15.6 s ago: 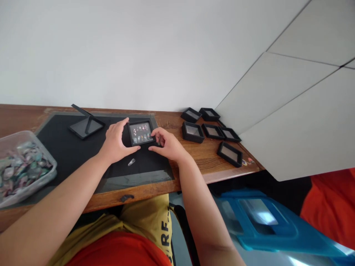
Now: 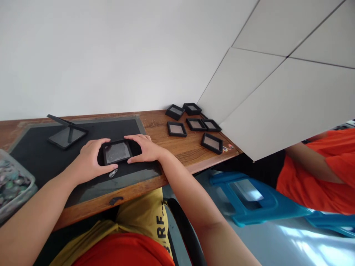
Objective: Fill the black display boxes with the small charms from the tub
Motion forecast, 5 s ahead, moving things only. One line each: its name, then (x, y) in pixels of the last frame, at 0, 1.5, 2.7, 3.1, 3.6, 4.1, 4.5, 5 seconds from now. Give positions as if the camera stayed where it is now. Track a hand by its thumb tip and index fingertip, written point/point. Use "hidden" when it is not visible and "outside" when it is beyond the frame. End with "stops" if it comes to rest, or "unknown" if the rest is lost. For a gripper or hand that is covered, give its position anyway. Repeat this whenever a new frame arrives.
black hinged display box: (117, 152) (118, 138) (114, 137) (114, 138) (112, 139) (113, 141) (112, 139) (121, 136)
left hand: (117, 162)/(109, 139) (111, 145)/(106, 136) (114, 150)/(113, 151) (114, 151)/(112, 152) (113, 154)/(108, 156) (115, 155)/(108, 157) (115, 154)/(109, 154) (111, 148)/(100, 142)
right hand: (126, 163)/(123, 137) (124, 131)/(133, 140) (116, 153)/(119, 149) (117, 152)/(120, 150) (116, 154)/(120, 152) (119, 155)/(123, 153) (119, 152)/(121, 151) (134, 131)/(130, 126)

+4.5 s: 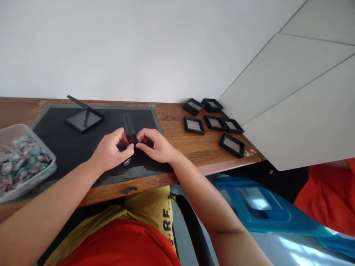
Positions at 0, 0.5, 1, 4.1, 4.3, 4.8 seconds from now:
black hinged display box: (130, 129) (140, 127) (141, 137) (144, 132) (143, 133) (142, 130)
silver patterned nail charm: hidden hidden hidden (33, 114) (105, 117) (139, 131)
left hand: (131, 145)/(125, 145) (128, 139)/(117, 131) (131, 139)/(129, 141) (43, 119)/(37, 115) (116, 118)/(110, 117) (149, 134)/(143, 131)
right hand: (136, 144)/(139, 143) (154, 124)/(150, 118) (150, 126)/(148, 118) (165, 110)/(159, 117) (161, 118)/(162, 114) (146, 134)/(140, 129)

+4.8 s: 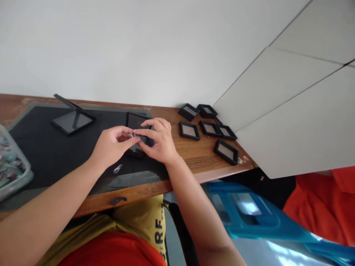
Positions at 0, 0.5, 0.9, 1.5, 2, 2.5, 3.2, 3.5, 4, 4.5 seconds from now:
silver patterned nail charm: (132, 136) (139, 136) (137, 141) (138, 144) (138, 144) (138, 143) (139, 141) stops
shiny silver nail charm: hidden (128, 132) hidden hidden hidden hidden hidden (122, 137) (126, 140) (125, 141)
left hand: (142, 139)/(136, 136) (137, 134)/(128, 127) (129, 130)/(125, 128) (126, 128)/(126, 131) (129, 135)/(128, 135) (126, 134)/(125, 136) (124, 128)/(123, 129) (123, 129)/(122, 131) (126, 136)/(128, 136) (132, 143)/(131, 141)
right hand: (139, 140)/(133, 134) (138, 141)/(137, 133) (136, 144)/(136, 137) (139, 146)/(136, 141) (139, 147)/(137, 141) (138, 146)/(138, 141) stops

